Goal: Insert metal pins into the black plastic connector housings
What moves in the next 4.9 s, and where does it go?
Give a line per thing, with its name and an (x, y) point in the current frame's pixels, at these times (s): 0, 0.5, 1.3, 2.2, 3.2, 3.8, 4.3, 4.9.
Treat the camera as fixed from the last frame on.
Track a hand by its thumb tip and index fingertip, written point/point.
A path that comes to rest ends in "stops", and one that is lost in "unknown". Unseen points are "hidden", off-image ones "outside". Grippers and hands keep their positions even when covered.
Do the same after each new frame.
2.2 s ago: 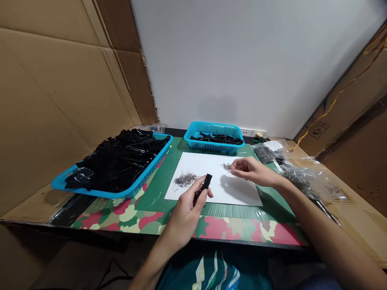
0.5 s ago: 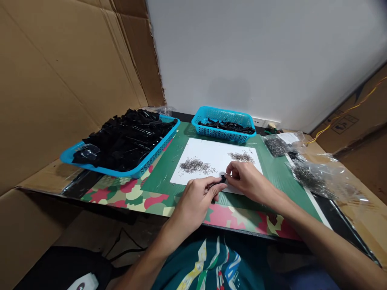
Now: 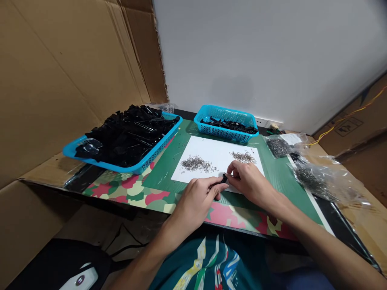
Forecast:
black plastic connector housing: (220, 182) (219, 182) (220, 183) (219, 184) (220, 181) (223, 180) (223, 181) (202, 159)
left hand: (226, 183)/(226, 193) (226, 183)/(226, 194) (227, 186)/(228, 187) (227, 185)/(228, 189) (226, 183)/(227, 179) (226, 183)/(229, 183) (224, 180)/(225, 193) (206, 167)/(211, 168)
right hand: (229, 176)/(229, 177) (230, 176)/(229, 178) (231, 176)/(238, 182) (230, 175)/(240, 181) (236, 159)/(230, 163) (229, 159)/(236, 164) (230, 158)/(234, 164) (217, 166)/(217, 170)

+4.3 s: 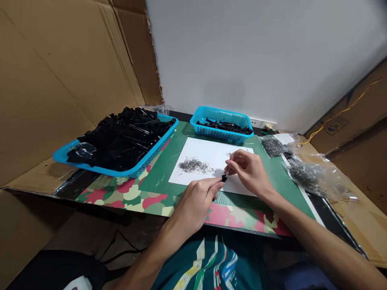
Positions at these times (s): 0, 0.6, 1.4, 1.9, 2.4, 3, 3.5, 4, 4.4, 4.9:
black plastic connector housing: (221, 181) (199, 159) (200, 160) (203, 161) (206, 167) (209, 165) (209, 166) (214, 165) (217, 166) (217, 166)
left hand: (222, 180)/(223, 193) (204, 168)/(208, 169) (207, 170)/(211, 171) (213, 174)/(213, 174) (215, 176)/(212, 184) (213, 174)/(215, 183) (215, 176)/(217, 183) (213, 179)/(210, 167) (216, 181)/(214, 161) (215, 181)/(215, 160)
right hand: (227, 158)/(231, 164) (215, 166)/(214, 170) (219, 165)/(218, 168) (215, 170)/(218, 176) (215, 176)/(212, 180) (219, 175)/(216, 178) (220, 177)/(216, 179) (223, 177)/(222, 181) (223, 182)/(223, 188) (224, 183)/(222, 189)

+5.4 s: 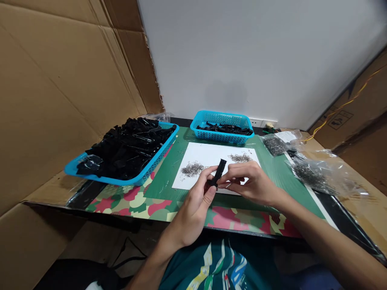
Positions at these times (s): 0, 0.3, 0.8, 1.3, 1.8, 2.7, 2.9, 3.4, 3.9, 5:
black plastic connector housing: (219, 172) (220, 174) (220, 182) (221, 182) (218, 185) (218, 185) (222, 176) (226, 154) (237, 131) hidden
thin metal pick tool: (230, 186) hidden hidden hidden (226, 164) (226, 166) (234, 157) hidden hidden hidden
left hand: (215, 185)/(218, 166) (212, 181)/(221, 170) (218, 186)/(217, 179) (216, 187)/(219, 185) (217, 189)/(222, 185) (217, 189)/(221, 184) (215, 185)/(218, 179) (206, 179)/(208, 167) (134, 152)/(139, 148) (138, 133)/(134, 131)
right hand: (222, 183)/(218, 188) (224, 181)/(218, 186) (224, 179)/(222, 184) (228, 172)/(220, 175) (220, 167)/(222, 176) (221, 171)/(222, 182) (233, 154)/(230, 159) (234, 153)/(234, 152) (243, 134)/(240, 134) (253, 161)/(255, 162)

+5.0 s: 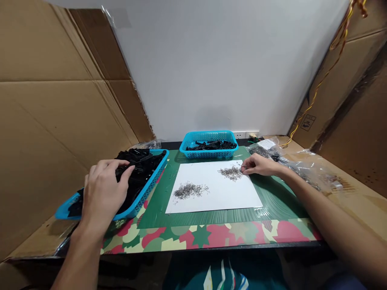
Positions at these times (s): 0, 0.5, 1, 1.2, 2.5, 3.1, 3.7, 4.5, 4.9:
black plastic connector housing: (123, 168) (111, 163) (190, 182) (201, 185) (204, 195) (207, 189) (215, 205) stops
left hand: (132, 167)/(129, 165) (114, 161)/(116, 149) (197, 174)/(198, 169) (213, 180)/(213, 182) (208, 183)/(209, 181) (212, 193)/(213, 178) (223, 209)/(224, 206) (224, 210)/(223, 213) (223, 209)/(224, 207)
right hand: (243, 173)/(245, 174) (243, 170)/(248, 170) (223, 175)/(227, 175) (218, 182)/(222, 182) (216, 185)/(218, 187) (217, 183)/(224, 186) (223, 193)/(226, 196) (221, 194)/(227, 199) (222, 183)/(218, 188)

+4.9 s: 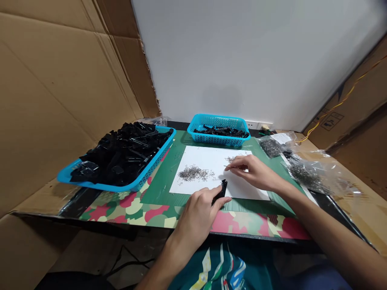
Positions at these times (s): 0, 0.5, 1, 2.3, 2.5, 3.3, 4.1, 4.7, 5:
black plastic connector housing: (221, 191) (221, 190) (222, 189) (204, 171) (203, 171) (203, 169) (216, 175) (217, 180) (220, 178)
left hand: (228, 196)/(229, 193) (226, 195)/(227, 195) (226, 193)/(228, 192) (216, 184)/(215, 184) (214, 183)/(212, 189) (206, 181)/(198, 165) (214, 189)/(215, 168) (213, 182)/(211, 168) (215, 181)/(213, 181)
right hand: (230, 170)/(225, 174) (221, 169)/(230, 167) (220, 171)/(230, 171) (214, 182)/(216, 186) (215, 184)/(214, 186) (222, 182)/(219, 186) (220, 188)/(216, 193) (223, 178)/(219, 183) (222, 179)/(222, 179)

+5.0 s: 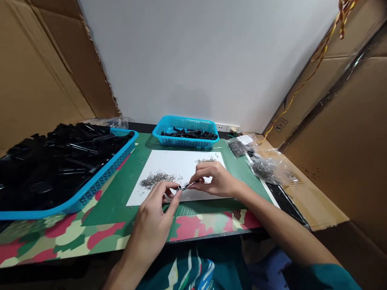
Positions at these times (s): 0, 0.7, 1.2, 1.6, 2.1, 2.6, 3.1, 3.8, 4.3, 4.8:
black plastic connector housing: (186, 187) (185, 194) (185, 195) (186, 196) (184, 198) (184, 198) (185, 198) (186, 195) (185, 197) (185, 198)
thin metal pick tool: hidden (192, 168) (192, 167) (191, 168) (190, 175) (190, 182) (189, 189) (195, 170) (190, 173) (189, 177)
left hand: (180, 191)/(179, 191) (185, 198)/(187, 198) (185, 199)/(187, 195) (185, 200)/(189, 196) (186, 200)/(188, 199) (185, 201)/(188, 200) stops
right hand: (188, 187)/(188, 188) (183, 177)/(187, 182) (183, 176)/(187, 181) (185, 175)/(188, 182) (191, 194)/(192, 199) (194, 199)/(192, 200) (193, 200)/(191, 203) (187, 176)/(190, 183) (181, 184)/(186, 188) (182, 187)/(186, 192)

